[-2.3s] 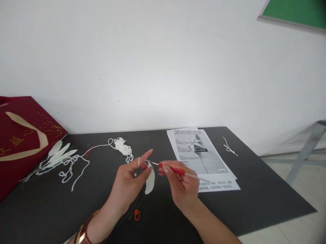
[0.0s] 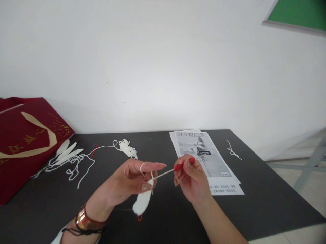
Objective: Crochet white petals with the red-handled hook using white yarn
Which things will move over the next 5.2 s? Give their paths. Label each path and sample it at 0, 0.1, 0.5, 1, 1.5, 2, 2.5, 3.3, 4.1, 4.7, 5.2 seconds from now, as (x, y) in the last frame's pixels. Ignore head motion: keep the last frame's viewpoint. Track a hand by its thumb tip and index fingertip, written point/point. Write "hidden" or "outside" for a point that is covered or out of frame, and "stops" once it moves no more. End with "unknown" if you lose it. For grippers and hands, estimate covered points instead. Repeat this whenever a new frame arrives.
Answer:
red-handled crochet hook: (182, 165) (178, 162) (171, 163) (172, 173) (171, 176) (169, 166) (170, 162) (170, 162) (172, 162) (181, 166) (186, 167)
white crocheted petal with working yarn: (143, 199) (149, 189) (157, 188) (164, 188) (165, 188) (158, 186) (160, 190) (156, 189) (150, 191) (142, 212) (140, 213)
left hand: (152, 185)/(160, 166) (157, 180)/(162, 161) (159, 177)/(166, 161) (156, 185)/(150, 189) (150, 179)/(144, 201) (163, 174)/(164, 151) (162, 172)/(158, 148) (160, 171)/(156, 143) (160, 174)/(154, 145) (160, 192)/(163, 156) (157, 195)/(163, 157)
right hand: (184, 159)/(180, 164) (179, 156)/(175, 161) (172, 156)/(168, 162) (170, 163)/(169, 174) (169, 165)/(168, 176) (169, 158)/(166, 166) (172, 158)/(167, 160) (171, 158)/(167, 160) (173, 157)/(169, 160) (184, 161)/(181, 166) (187, 165)/(183, 168)

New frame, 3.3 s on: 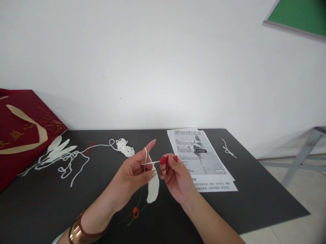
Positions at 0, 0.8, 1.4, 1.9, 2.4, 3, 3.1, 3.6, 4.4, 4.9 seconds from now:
red-handled crochet hook: (168, 160) (169, 160) (179, 163) (184, 164) (186, 166) (188, 167) (188, 167) (189, 169) (190, 172) (186, 175)
white crocheted petal with working yarn: (153, 186) (147, 189) (139, 209) (136, 211) (136, 211) (136, 209) (136, 209) (136, 207) (138, 207) (140, 205)
left hand: (158, 168)/(153, 141) (158, 172)/(152, 142) (158, 190)/(160, 153) (154, 192)/(160, 155) (156, 191)/(160, 155) (156, 188)/(160, 153) (156, 189)/(160, 154) (156, 188)/(160, 154) (157, 186)/(159, 153) (160, 183)/(160, 152)
right hand: (169, 155)/(164, 157) (171, 154)/(166, 157) (182, 158)/(179, 164) (185, 162)/(181, 166) (186, 167)/(182, 169) (188, 168)/(183, 169) (188, 168)/(183, 169) (188, 171)/(182, 171) (187, 173)/(181, 173) (181, 178)/(176, 176)

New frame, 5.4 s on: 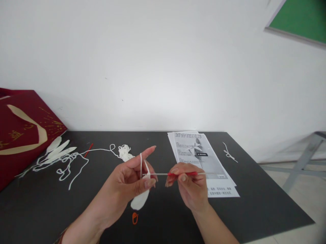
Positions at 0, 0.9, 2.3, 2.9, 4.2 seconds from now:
red-handled crochet hook: (182, 175) (172, 192) (179, 190) (191, 180) (180, 168)
white crocheted petal with working yarn: (141, 196) (147, 189) (145, 182) (138, 199) (153, 181)
left hand: (155, 174)/(155, 147) (151, 168)/(146, 144) (154, 166)/(146, 137) (152, 179)/(155, 148) (157, 169)/(158, 162)
right hand: (179, 175)/(176, 173) (171, 194)/(160, 188) (171, 185)/(165, 180) (187, 181)/(182, 179) (174, 166)/(170, 164)

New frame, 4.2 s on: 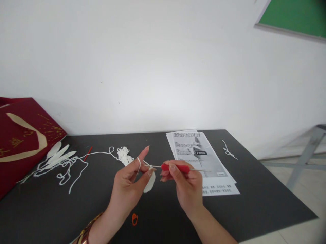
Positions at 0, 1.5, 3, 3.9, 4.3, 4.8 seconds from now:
red-handled crochet hook: (176, 167) (186, 176) (187, 180) (170, 166) (168, 165) (171, 166)
white crocheted petal with working yarn: (150, 182) (127, 213) (124, 223) (150, 195) (149, 191) (145, 197)
left hand: (154, 169)/(155, 163) (137, 198)/(157, 166) (135, 209)/(157, 178) (157, 183)/(159, 163) (157, 175)/(158, 163) (158, 180)/(159, 163)
right hand: (170, 166)/(166, 164) (185, 179)/(180, 177) (186, 186)/(181, 184) (170, 162)/(165, 165) (168, 159)/(164, 163) (172, 160)/(168, 165)

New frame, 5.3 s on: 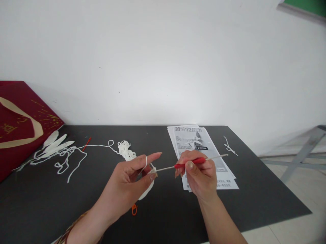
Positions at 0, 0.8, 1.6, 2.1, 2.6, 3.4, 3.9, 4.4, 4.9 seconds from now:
red-handled crochet hook: (190, 163) (190, 170) (189, 172) (191, 169) (177, 161) (184, 160) (192, 164) (193, 168) (187, 179)
white crocheted petal with working yarn: (147, 188) (151, 172) (149, 170) (149, 169) (152, 192) (150, 192) (151, 190) (153, 182) (146, 178)
left hand: (158, 171)/(164, 162) (154, 169)/(157, 173) (153, 167)/(161, 162) (154, 167)/(158, 167) (163, 176)/(162, 151) (163, 176)/(164, 152) (161, 175)/(165, 154) (161, 173)/(166, 165) (155, 169)/(163, 154)
right hand: (187, 161)/(183, 163) (183, 169)/(179, 169) (179, 170)/(174, 167) (184, 168)/(180, 168) (176, 155)/(171, 159) (183, 156)/(179, 161) (188, 162)/(184, 164) (187, 167)/(182, 166) (176, 178)/(169, 176)

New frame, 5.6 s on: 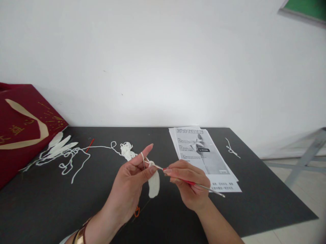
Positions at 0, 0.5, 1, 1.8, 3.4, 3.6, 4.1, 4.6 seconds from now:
red-handled crochet hook: (182, 179) (170, 189) (188, 183) (182, 160) (173, 163) (172, 162) (171, 158) (174, 157)
white crocheted petal with working yarn: (154, 182) (152, 178) (150, 176) (153, 190) (157, 193) (153, 187) (158, 177) (158, 177)
left hand: (157, 164)/(152, 146) (158, 164)/(152, 145) (157, 165)/(158, 167) (165, 182)/(169, 169) (161, 178)/(163, 151) (162, 180)/(158, 149) (158, 164)/(151, 141) (158, 158)/(146, 138)
right hand: (171, 177)/(166, 172) (162, 191)/(156, 181) (179, 181)/(173, 176) (181, 152)/(175, 160) (172, 155)/(168, 165) (172, 153)/(166, 162) (172, 151)/(165, 157) (175, 152)/(166, 154)

